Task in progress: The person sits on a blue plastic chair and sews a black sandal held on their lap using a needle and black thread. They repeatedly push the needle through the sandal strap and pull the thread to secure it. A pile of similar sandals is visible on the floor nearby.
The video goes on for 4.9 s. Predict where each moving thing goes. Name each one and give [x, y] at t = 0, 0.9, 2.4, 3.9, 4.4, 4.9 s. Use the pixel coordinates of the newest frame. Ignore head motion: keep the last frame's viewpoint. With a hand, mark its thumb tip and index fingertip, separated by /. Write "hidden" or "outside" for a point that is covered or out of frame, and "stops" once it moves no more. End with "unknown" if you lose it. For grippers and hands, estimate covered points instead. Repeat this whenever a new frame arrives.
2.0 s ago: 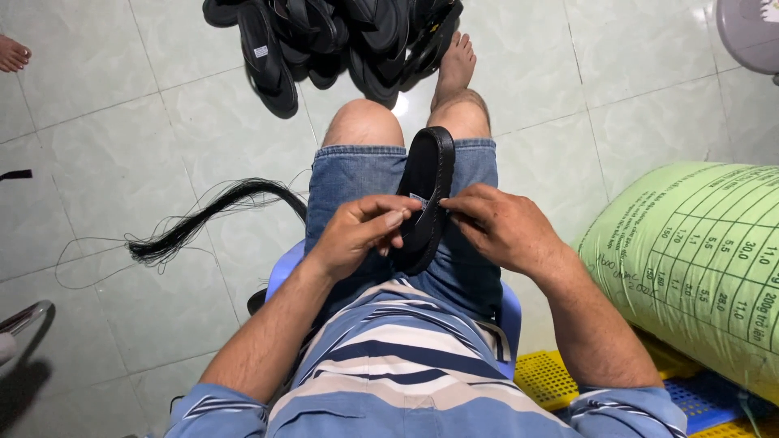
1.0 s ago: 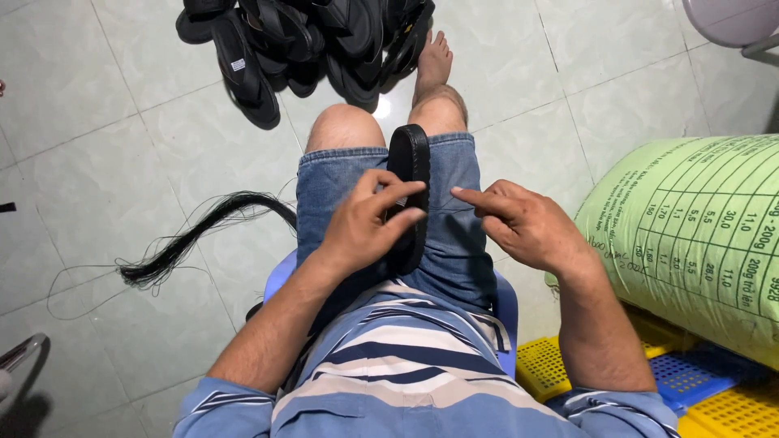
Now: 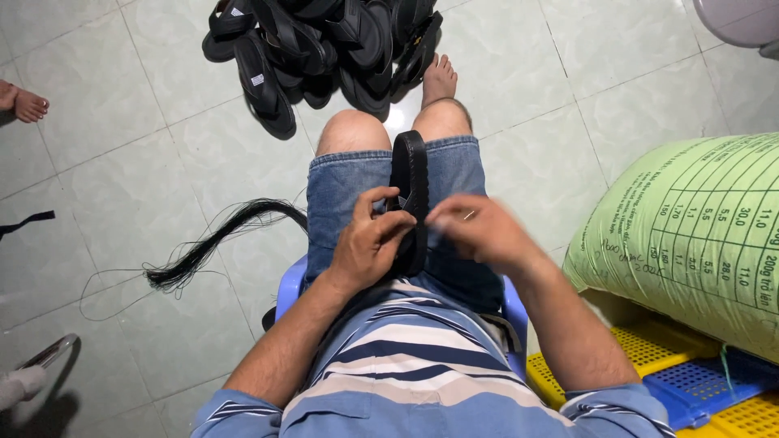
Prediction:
sewing needle with handle: [467, 215] [459, 207] [414, 208] [410, 204] [410, 204] [433, 211]
left hand: [406, 226]/[411, 223] [382, 224]/[397, 199] [396, 222]/[398, 210] [396, 211]/[390, 190] [387, 214]/[382, 185] [383, 215]/[402, 189]
right hand: [453, 217]/[451, 210] [429, 206]/[427, 202] [440, 218]/[413, 208] [430, 217]/[414, 204] [428, 215]/[412, 202] [461, 233]/[435, 207]

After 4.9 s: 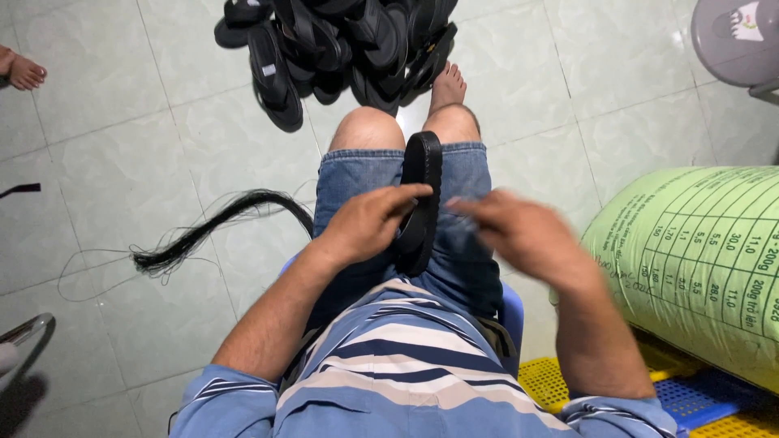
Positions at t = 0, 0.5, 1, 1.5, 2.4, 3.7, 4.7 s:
sewing needle with handle: [452, 213] [475, 222] [464, 217] [440, 218] [471, 207] [433, 204] [439, 203]
black sewing thread: hidden [451, 218] [441, 215] [433, 219] [441, 202] hidden hidden
left hand: [404, 212]/[424, 188] [436, 215]/[438, 209] [428, 234]/[423, 222] [425, 229]/[427, 227] [392, 190]/[408, 182] [417, 223]/[413, 207] [435, 220]/[437, 205]
right hand: [477, 237]/[454, 209] [474, 235]/[460, 193] [450, 214]/[458, 216] [441, 228]/[446, 222] [443, 201]/[443, 196] [457, 217]/[438, 205] [454, 211]/[442, 200]

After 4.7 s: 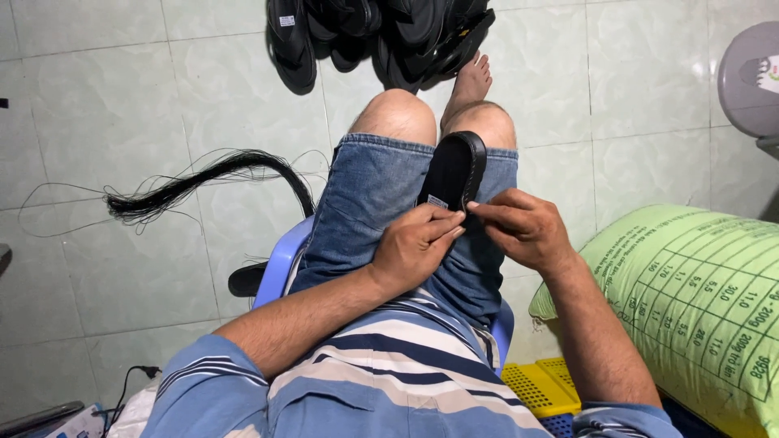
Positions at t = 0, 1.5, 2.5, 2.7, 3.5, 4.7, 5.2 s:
black sandal: [452, 195] [463, 203] [453, 224] [448, 220] [442, 213] stops
sewing needle with handle: [467, 208] hidden hidden [494, 239] [499, 227] [483, 206] [462, 213]
black sewing thread: hidden hidden hidden [460, 236] [442, 229] hidden hidden
left hand: [462, 227]/[468, 212] [448, 217]/[481, 189] [454, 243]/[459, 235] [444, 239]/[451, 231] [415, 229]/[422, 212] [485, 428]/outside outside
right hand: [482, 220]/[472, 206] [487, 227]/[475, 204] [475, 235]/[481, 224] [478, 237]/[482, 235] [470, 223]/[472, 219] [499, 231]/[483, 197] [485, 238]/[467, 204]

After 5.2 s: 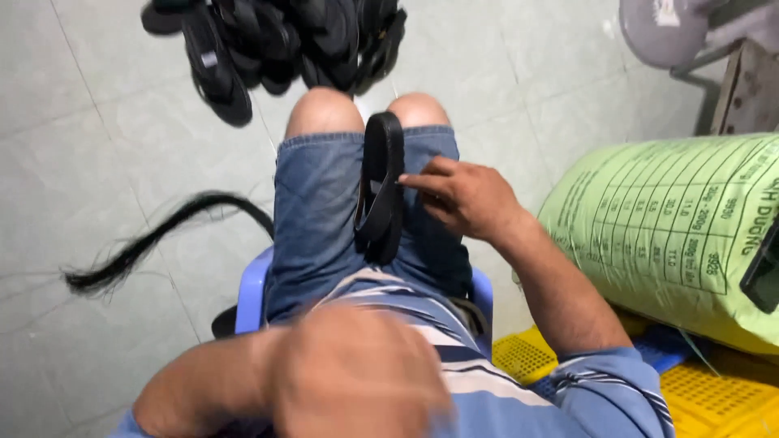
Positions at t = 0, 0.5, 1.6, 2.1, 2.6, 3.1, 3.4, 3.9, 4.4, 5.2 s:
sewing needle with handle: [400, 183] [393, 175] [396, 172] [419, 178] [444, 184] [434, 182] [652, 129] [440, 165] [446, 178] [399, 172]
black sewing thread: hidden hidden hidden hidden [414, 178] [400, 193] [493, 160] [409, 162] [407, 177] hidden
left hand: [399, 372]/[443, 364] [384, 192]/[376, 172] [377, 182]/[385, 171] [368, 188]/[397, 153] [398, 176]/[400, 166] [390, 196]/[390, 191] [366, 197]/[372, 180] [335, 143]/[352, 141] [354, 172]/[381, 153] [384, 188]/[381, 177]
right hand: [428, 199]/[402, 172] [420, 190]/[394, 173] [415, 185]/[400, 171] [441, 191]/[416, 170] [423, 198]/[415, 149] [422, 184]/[425, 179] [688, 85]/[682, 75] [409, 164]/[410, 157] [418, 174]/[414, 170] [426, 182]/[404, 171]

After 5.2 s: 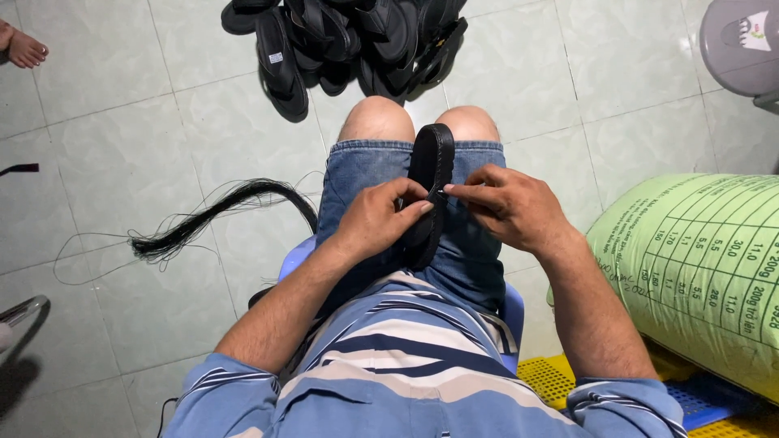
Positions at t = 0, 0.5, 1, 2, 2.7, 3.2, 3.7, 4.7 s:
black sandal: [428, 195] [433, 183] [433, 178] [435, 192] [435, 195] [432, 195] stops
sewing needle with handle: [444, 192] [455, 193] [449, 188] [450, 187] [480, 205] [482, 202] [485, 200] [452, 191]
black sewing thread: hidden hidden hidden hidden [450, 199] [487, 176] [446, 215] [414, 193]
left hand: [427, 205]/[426, 194] [448, 208]/[451, 196] [448, 206]/[452, 194] [427, 201]/[453, 171] [443, 202]/[448, 195] [430, 213]/[432, 206] [410, 207]/[413, 207] [389, 183]/[388, 157]
right hand: [470, 205]/[450, 191] [478, 207]/[457, 189] [464, 200]/[454, 188] [467, 208]/[453, 188] [457, 200]/[454, 196] [578, 165]/[562, 176] [464, 195]/[464, 185] [478, 212]/[457, 189]

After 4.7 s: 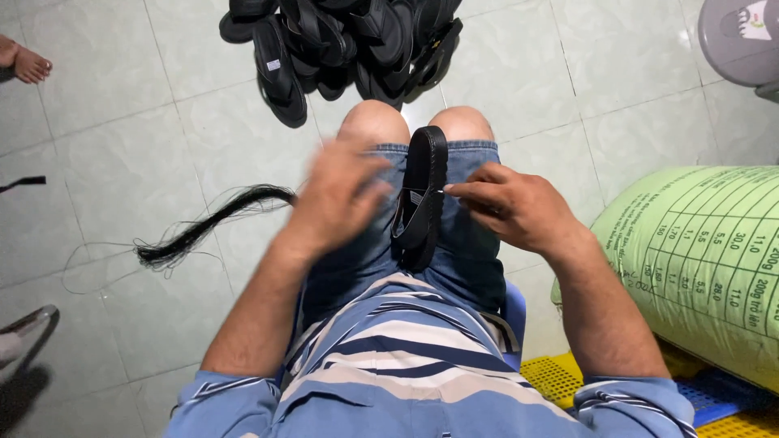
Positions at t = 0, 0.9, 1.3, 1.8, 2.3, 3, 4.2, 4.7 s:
sewing needle with handle: [444, 191] [439, 190] [437, 189] [437, 187] [479, 191] [446, 200] [489, 194] [507, 198]
black sewing thread: [407, 195] [417, 190] [422, 188] [443, 194] [463, 200] [434, 200] [447, 190] hidden
left hand: [381, 186]/[380, 160] [440, 208]/[447, 195] [405, 209]/[410, 206] [413, 204]/[438, 174] [446, 202]/[451, 184] [432, 215]/[434, 206] [419, 204]/[430, 179] [312, 150]/[300, 156]
right hand: [471, 212]/[449, 190] [463, 204]/[445, 189] [462, 207]/[445, 190] [458, 209]/[441, 188] [495, 213]/[475, 181] [453, 208]/[457, 198] [454, 186]/[453, 182] [496, 214]/[489, 187]

